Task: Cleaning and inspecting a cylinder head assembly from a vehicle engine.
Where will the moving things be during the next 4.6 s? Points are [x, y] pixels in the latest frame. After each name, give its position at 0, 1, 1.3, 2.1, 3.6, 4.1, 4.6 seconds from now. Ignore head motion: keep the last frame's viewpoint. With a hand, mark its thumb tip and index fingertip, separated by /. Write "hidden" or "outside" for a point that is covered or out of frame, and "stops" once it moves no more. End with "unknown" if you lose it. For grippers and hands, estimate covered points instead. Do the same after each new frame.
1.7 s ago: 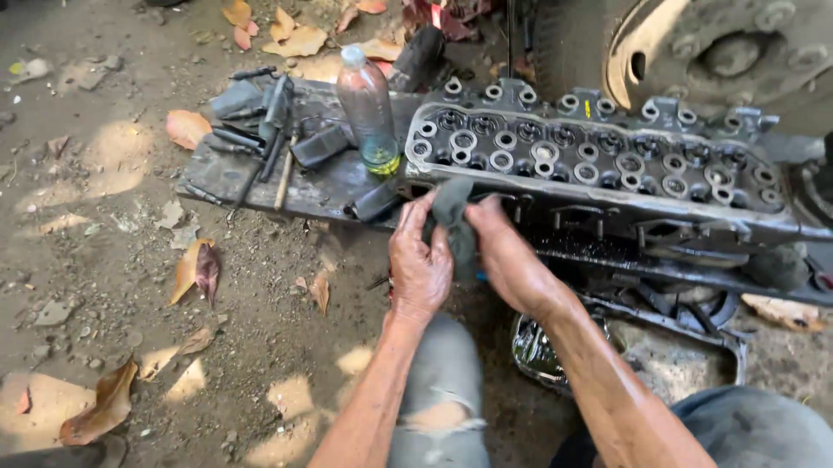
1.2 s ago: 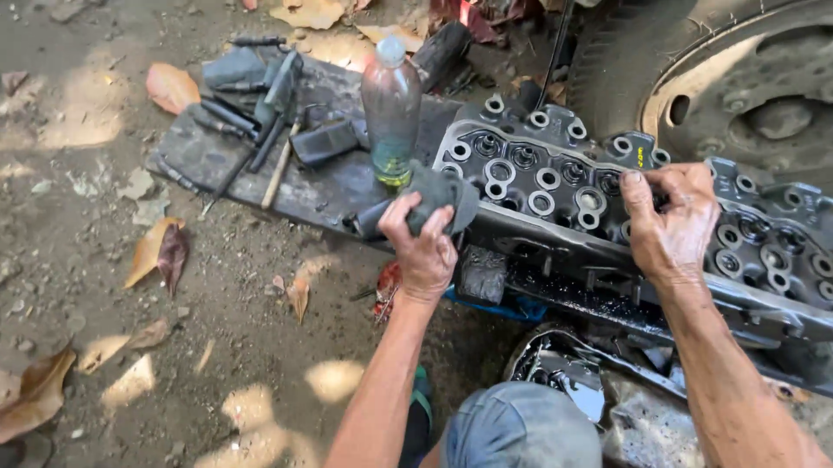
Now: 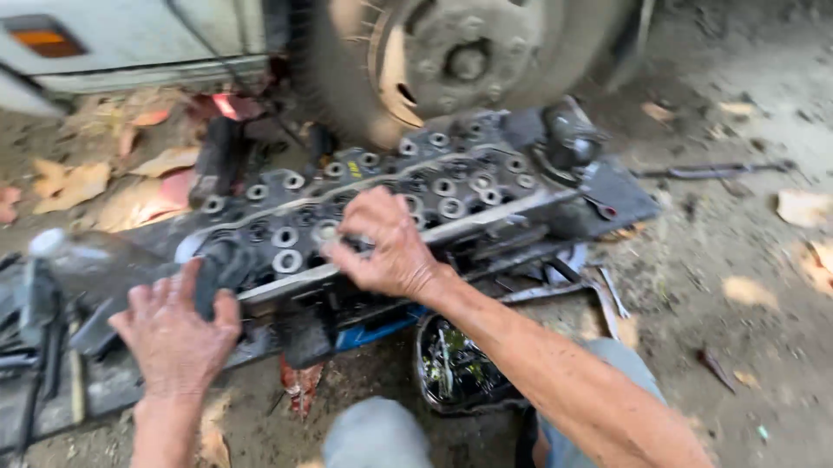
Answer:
dark grey-green rag: [221, 270] [182, 279] [151, 294] [188, 292] [115, 359] stops
scissor blade with red and black handle: [596, 205] [596, 205] [596, 205] [596, 205] [624, 191] hidden hidden
left hand: [229, 296]/[198, 263] [180, 300]/[151, 270] [131, 252]/[150, 279] [181, 297]/[162, 302] outside unknown
right hand: [333, 246]/[348, 247] [401, 318]/[416, 313] [393, 331]/[397, 323] [422, 365]/[426, 357] [641, 207]/[647, 212] [738, 424]/[732, 405] [689, 371]/[681, 376]

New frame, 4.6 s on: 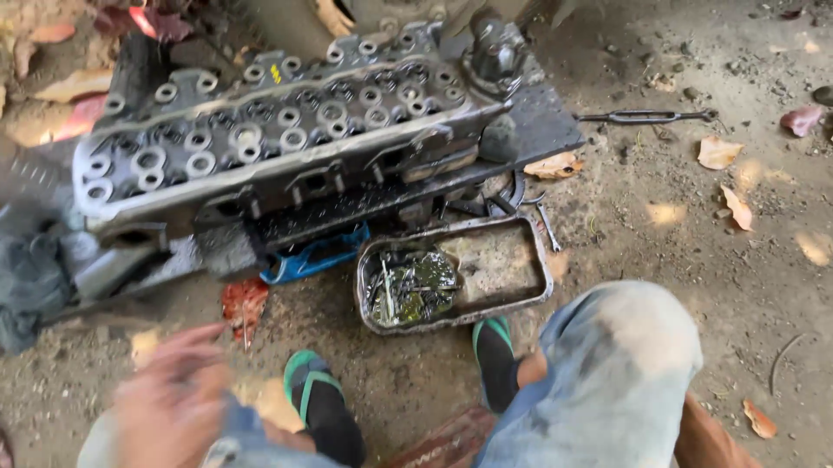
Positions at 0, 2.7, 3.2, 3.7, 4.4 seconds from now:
scissor blade with red and black handle: hidden hidden hidden [251, 128] [20, 89]

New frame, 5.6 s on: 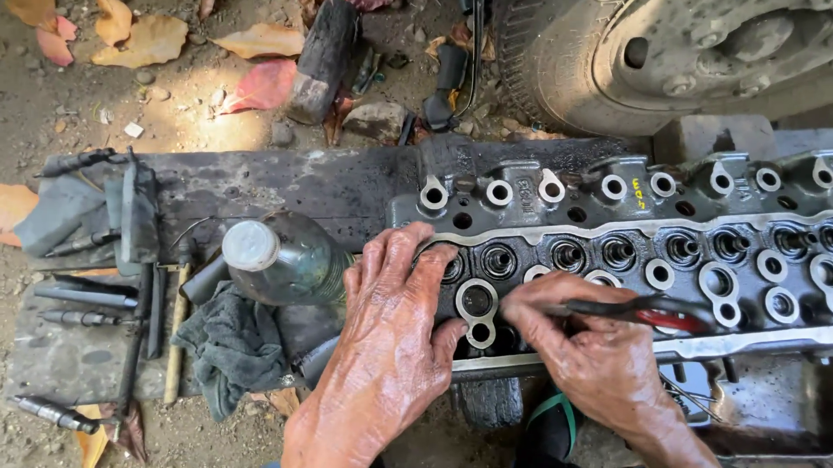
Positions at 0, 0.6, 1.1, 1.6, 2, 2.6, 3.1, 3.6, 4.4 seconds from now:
scissor blade with red and black handle: [605, 309] [606, 277] [591, 256] [572, 265] [575, 262] [563, 276] [562, 257] [538, 251] [570, 292]
left hand: [449, 333]/[450, 253] [470, 384]/[459, 254] [470, 379]/[455, 251] [472, 381]/[455, 251] stops
right hand: [511, 320]/[516, 313] [516, 300]/[518, 296] [510, 289]/[504, 288] [505, 295]/[503, 293] [502, 297]/[500, 289] [503, 296]/[501, 293] [513, 295]/[509, 292] [514, 299]/[527, 301] [508, 297]/[504, 299]

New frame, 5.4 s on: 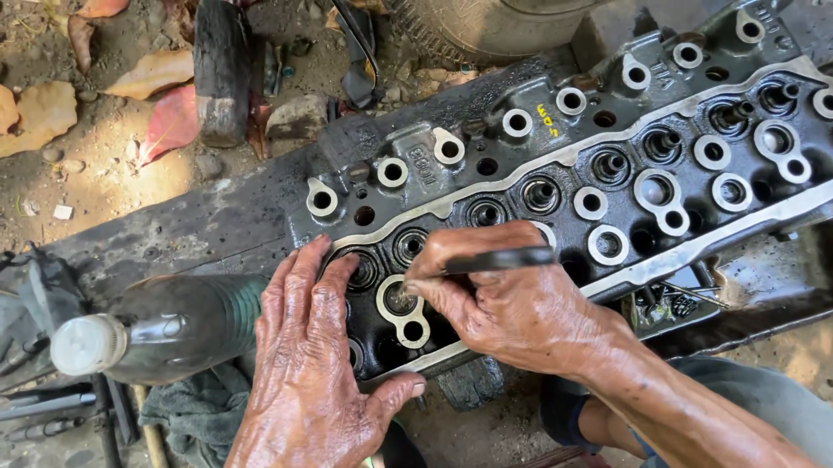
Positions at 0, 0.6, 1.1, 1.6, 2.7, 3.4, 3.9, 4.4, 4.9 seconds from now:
scissor blade with red and black handle: [479, 263] [451, 253] [446, 251] [399, 258] [526, 208] [640, 411] [689, 460] [476, 296] [473, 254]
left hand: [417, 387]/[356, 260] [425, 385]/[348, 263] [428, 388]/[355, 263] [414, 384]/[341, 259] [304, 348]/[263, 308] [335, 371]/[309, 338] [308, 372]/[283, 331] [322, 349]/[310, 307] [334, 350]/[320, 302]
right hand: [419, 294]/[424, 293] [414, 294]/[418, 298] [412, 306]/[423, 308] [399, 305]/[415, 312] [417, 288]/[428, 286] [558, 402]/[557, 399] [589, 447]/[594, 439] [424, 310]/[424, 312] [413, 294]/[412, 294]

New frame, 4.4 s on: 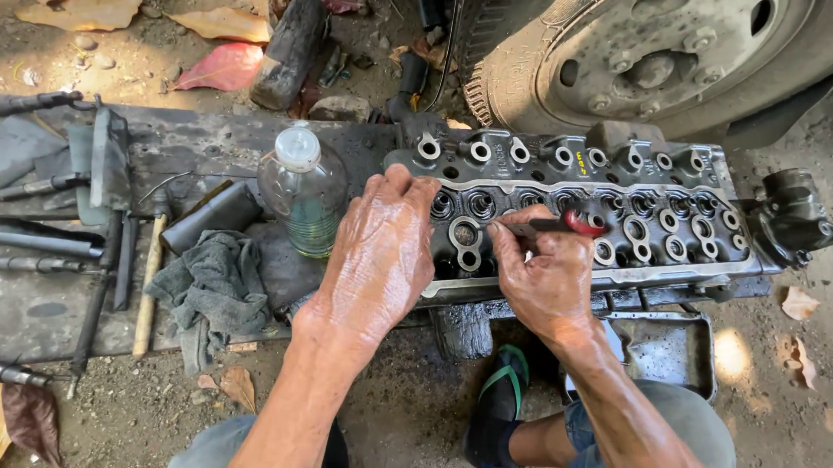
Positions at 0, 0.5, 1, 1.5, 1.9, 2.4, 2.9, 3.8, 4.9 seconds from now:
scissor blade with red and black handle: [540, 226] [545, 202] [469, 160] [496, 163] [565, 195] [558, 200] [558, 204] [526, 186] [561, 197]
left hand: [419, 230]/[431, 195] [419, 238]/[433, 198] [411, 245]/[427, 212] [410, 249]/[427, 208] [446, 272]/[440, 188] [449, 313]/[448, 186] [450, 308]/[446, 188] [448, 312]/[446, 188] [446, 304]/[449, 187]
right hand: [496, 231]/[498, 231] [490, 221]/[488, 221] [477, 207]/[486, 213] [486, 214]/[496, 216] [502, 224]/[498, 223] [500, 222]/[495, 225] [506, 223]/[502, 228] [495, 216]/[496, 218] [505, 220]/[505, 218]

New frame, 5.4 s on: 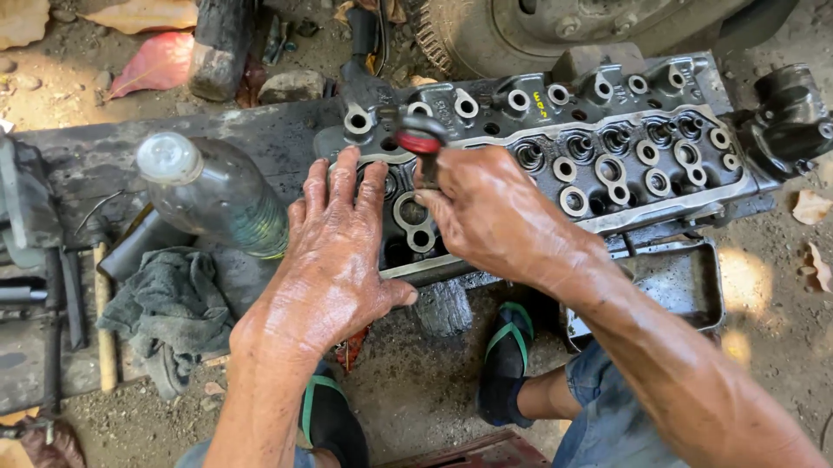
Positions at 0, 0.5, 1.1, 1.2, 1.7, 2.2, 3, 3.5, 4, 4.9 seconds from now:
scissor blade with red and black handle: [424, 162] [624, 243] [520, 338] [526, 329] [639, 233] [584, 241] [577, 206] [515, 180] [544, 154] [496, 132]
left hand: [399, 298]/[374, 169] [407, 296]/[376, 168] [404, 294]/[382, 165] [406, 296]/[382, 165] [396, 301]/[366, 171] [406, 313]/[376, 174] [406, 314]/[375, 179] [405, 311]/[381, 175] [406, 311]/[377, 174] [406, 299]/[378, 169]
right hand: [429, 192]/[434, 201] [548, 250]/[534, 256] [507, 321]/[499, 313] [507, 314]/[502, 309] [563, 249]/[560, 240] [517, 228]/[525, 228] [514, 212]/[517, 215] [504, 215]/[521, 230] [505, 207]/[507, 204] [481, 193]/[485, 186]

